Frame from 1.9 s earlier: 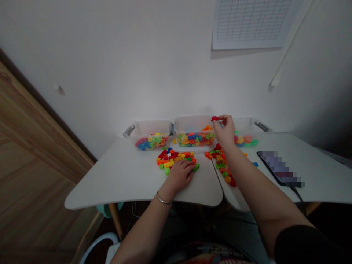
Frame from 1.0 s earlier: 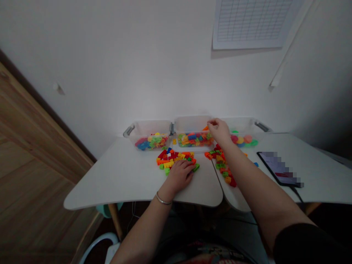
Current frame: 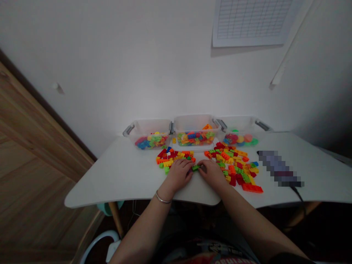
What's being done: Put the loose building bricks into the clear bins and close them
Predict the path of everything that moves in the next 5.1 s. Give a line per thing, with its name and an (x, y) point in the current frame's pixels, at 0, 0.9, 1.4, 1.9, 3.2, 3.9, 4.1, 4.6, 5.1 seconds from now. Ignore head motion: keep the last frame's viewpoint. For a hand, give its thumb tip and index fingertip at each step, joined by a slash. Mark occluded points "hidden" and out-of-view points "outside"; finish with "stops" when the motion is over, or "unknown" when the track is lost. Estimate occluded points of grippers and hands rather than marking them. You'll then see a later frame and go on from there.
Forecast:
lime green brick: (196, 168) (191, 150) (185, 124) hidden hidden hidden hidden hidden hidden
long orange brick: hidden (194, 161) (194, 161) (194, 161) (194, 161) (200, 164) (200, 166) (199, 164) (185, 126)
left hand: (192, 172)/(196, 164) (187, 152)/(187, 148) (183, 127)/(182, 124) (186, 126)/(184, 127) (192, 166)/(194, 162) (198, 166)/(195, 166) (198, 168)/(196, 166) (193, 168)/(192, 164) (180, 133)/(178, 127)
right hand: (200, 168)/(198, 166) (201, 163)/(200, 160) (200, 165)/(197, 165) (200, 165)/(197, 166) (201, 166)/(195, 158) (203, 164)/(199, 159) (202, 164)/(198, 160) (204, 164)/(199, 156) (203, 164)/(199, 156)

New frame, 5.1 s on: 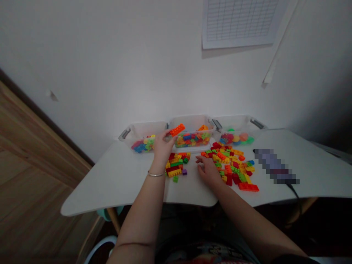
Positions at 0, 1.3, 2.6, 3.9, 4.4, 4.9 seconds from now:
small purple brick: (185, 172) (185, 172) hidden (177, 126) hidden hidden
left hand: (174, 136)/(172, 130) (179, 126)/(180, 121) (188, 175)/(188, 173) (179, 128)/(176, 127) (181, 130)/(178, 131) (178, 152)/(177, 146)
right hand: (199, 166)/(195, 158) (198, 167)/(194, 163) (197, 167)/(193, 167) stops

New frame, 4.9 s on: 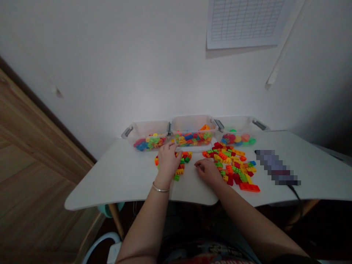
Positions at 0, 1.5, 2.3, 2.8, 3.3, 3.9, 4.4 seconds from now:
yellow brick: hidden (171, 164) (178, 155) (191, 156) (201, 122) (195, 129) (190, 130)
left hand: (180, 150)/(179, 144) (166, 167)/(167, 165) (175, 160)/(177, 153) (183, 161)/(184, 152) (170, 158)/(167, 153) stops
right hand: (199, 167)/(195, 166) (196, 167)/(194, 165) (196, 166)/(194, 163) (199, 159)/(197, 153) (202, 124)/(205, 121) (198, 125)/(200, 126) (199, 145)/(196, 143)

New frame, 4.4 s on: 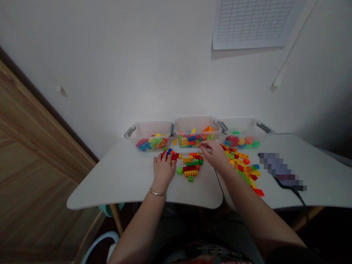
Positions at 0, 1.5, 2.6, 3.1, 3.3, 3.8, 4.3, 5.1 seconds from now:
left hand: (174, 161)/(172, 154) (184, 175)/(188, 167) stops
right hand: (202, 148)/(199, 145) (202, 169)/(200, 165) (205, 126)/(206, 126) (204, 128)/(205, 129) (208, 130)/(206, 129) (201, 166)/(193, 162) (201, 168)/(196, 164) (208, 152)/(210, 148)

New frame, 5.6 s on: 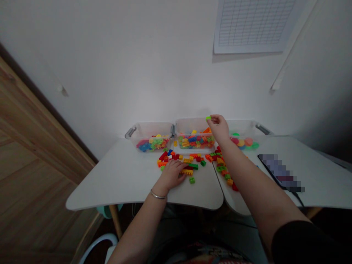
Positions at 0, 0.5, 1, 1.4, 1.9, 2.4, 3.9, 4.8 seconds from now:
long dark green brick: (193, 166) (193, 166) (193, 166) (193, 166) (192, 164) (194, 164) (201, 129) (195, 131)
left hand: (185, 174)/(188, 166) (185, 174)/(189, 166) (185, 174)/(189, 166) (185, 175)/(189, 167) (185, 175)/(187, 166) (185, 175)/(188, 166) (169, 162)/(168, 154) (170, 160)/(169, 154)
right hand: (208, 119)/(209, 117) (200, 131)/(201, 129) (204, 129)/(202, 127) (196, 162)/(195, 160) (197, 168)/(197, 166) (199, 164)/(200, 163) (207, 128)/(206, 128) (187, 177)/(192, 160)

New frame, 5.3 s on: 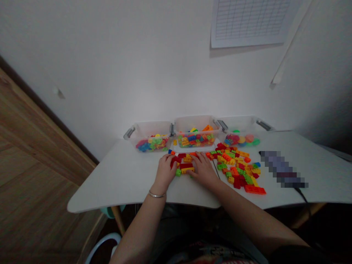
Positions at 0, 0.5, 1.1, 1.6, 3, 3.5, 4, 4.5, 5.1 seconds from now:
long yellow brick: (188, 170) (188, 170) (190, 172) (191, 170) (190, 164) (211, 127) (204, 122) (201, 130) (201, 130)
small blue brick: (169, 152) (169, 152) (177, 159) (179, 159) hidden hidden (181, 160) stops
long red brick: (186, 166) (186, 166) (187, 167) hidden (196, 168) (196, 168) (196, 168) (196, 168) hidden
left hand: (174, 162)/(175, 157) (173, 160)/(173, 155) (176, 160)/(179, 157) (184, 168)/(184, 160) (184, 167)/(185, 159) (181, 165)/(183, 158) stops
right hand: (188, 170)/(191, 156) (185, 175)/(192, 156) (189, 175)/(188, 162) (192, 172)/(191, 168) (196, 167)/(193, 162) (214, 132)/(215, 128) (208, 124)/(210, 123) (204, 126)/(207, 126) (195, 162)/(193, 159)

